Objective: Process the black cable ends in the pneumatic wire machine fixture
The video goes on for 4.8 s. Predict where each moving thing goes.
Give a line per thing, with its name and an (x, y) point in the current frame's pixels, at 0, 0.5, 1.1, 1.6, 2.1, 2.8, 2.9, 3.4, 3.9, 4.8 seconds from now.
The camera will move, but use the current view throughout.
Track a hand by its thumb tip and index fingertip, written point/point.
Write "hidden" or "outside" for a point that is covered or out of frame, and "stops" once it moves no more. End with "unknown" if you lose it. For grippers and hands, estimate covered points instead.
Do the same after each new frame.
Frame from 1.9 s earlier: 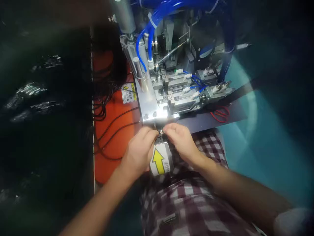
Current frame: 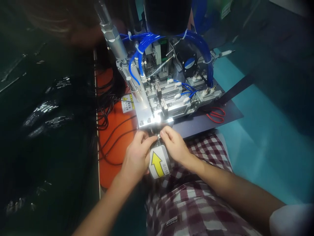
black cable with stripped end: (111, 163) (110, 163) (103, 160) (103, 163) (103, 163) (107, 164) (103, 164) (97, 162) (101, 161) (101, 161)
left hand: (149, 143)/(157, 138) (149, 143)/(156, 138) (136, 146)/(143, 144) (138, 144)/(147, 140) (138, 148)/(147, 139) (142, 152)/(150, 140) (136, 153)/(144, 142) (122, 153)/(130, 146) (121, 160)/(129, 147) (121, 161)/(131, 146)
right hand: (161, 132)/(166, 140) (161, 132)/(166, 140) (162, 132)/(168, 140) (161, 132)/(166, 140) (161, 132)/(166, 140) (158, 135)/(162, 138) (159, 136)/(163, 138) (164, 130)/(166, 139) (159, 132)/(164, 138) (174, 130)/(179, 138)

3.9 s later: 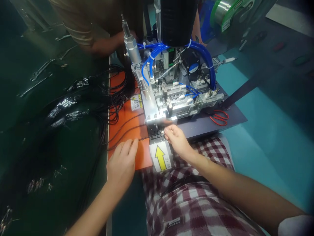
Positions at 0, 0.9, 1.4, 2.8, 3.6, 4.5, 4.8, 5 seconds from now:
black cable with stripped end: (112, 149) (111, 147) (111, 147) (120, 147) (127, 146) (135, 137) (132, 128) (132, 122)
left hand: (128, 151)/(136, 141) (128, 152)/(137, 140) (128, 152)/(137, 140) (157, 143)/(162, 134) (127, 148)/(130, 144) (125, 152)/(134, 145) (121, 142)/(131, 134) (124, 128)/(131, 124)
right hand: (164, 128)/(168, 134) (177, 126)/(182, 135) (182, 136)/(187, 147) (166, 128)/(171, 135) (166, 129)/(170, 136) (189, 168)/(195, 172) (193, 165)/(197, 170) (192, 164)/(198, 171)

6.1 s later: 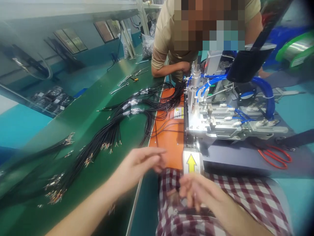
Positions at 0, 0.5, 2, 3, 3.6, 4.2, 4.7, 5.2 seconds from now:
black cable with stripped end: (156, 139) (165, 144) (170, 138) (170, 136) stops
left hand: (157, 158)/(165, 153) (199, 161)/(204, 168) (203, 152)/(201, 156) (203, 150)/(204, 153) (204, 148)/(199, 150) (202, 150)/(203, 149) (199, 148)/(197, 151) (199, 147)/(195, 153)
right hand: (192, 181)/(182, 189) (210, 155)/(208, 157) (207, 147)/(206, 154) (204, 149)/(205, 155) (207, 151)/(205, 153) (206, 148)/(206, 154) (203, 150)/(202, 156) (201, 146)/(201, 149)

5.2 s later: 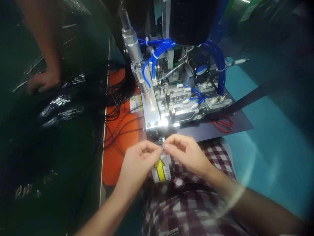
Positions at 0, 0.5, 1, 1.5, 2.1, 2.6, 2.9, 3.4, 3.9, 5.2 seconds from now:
right hand: (163, 148)/(165, 151) (163, 148)/(166, 150) (165, 146)/(164, 146) (165, 147)/(167, 150) (163, 150)/(165, 152) (163, 150)/(166, 154) (164, 145)/(165, 151) (164, 146)/(167, 154) (163, 146)/(162, 143) (166, 145)/(168, 153)

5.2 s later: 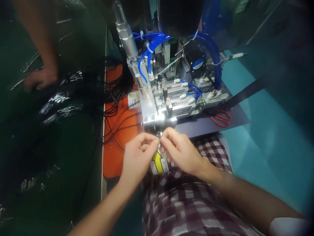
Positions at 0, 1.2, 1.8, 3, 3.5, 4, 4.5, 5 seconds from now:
black cable with stripped end: (117, 144) (121, 137) stops
left hand: (160, 140)/(158, 144) (153, 139)/(159, 135) stops
right hand: (162, 138)/(164, 146) (161, 130)/(166, 138) (163, 135)/(166, 138) (164, 132)/(166, 135) stops

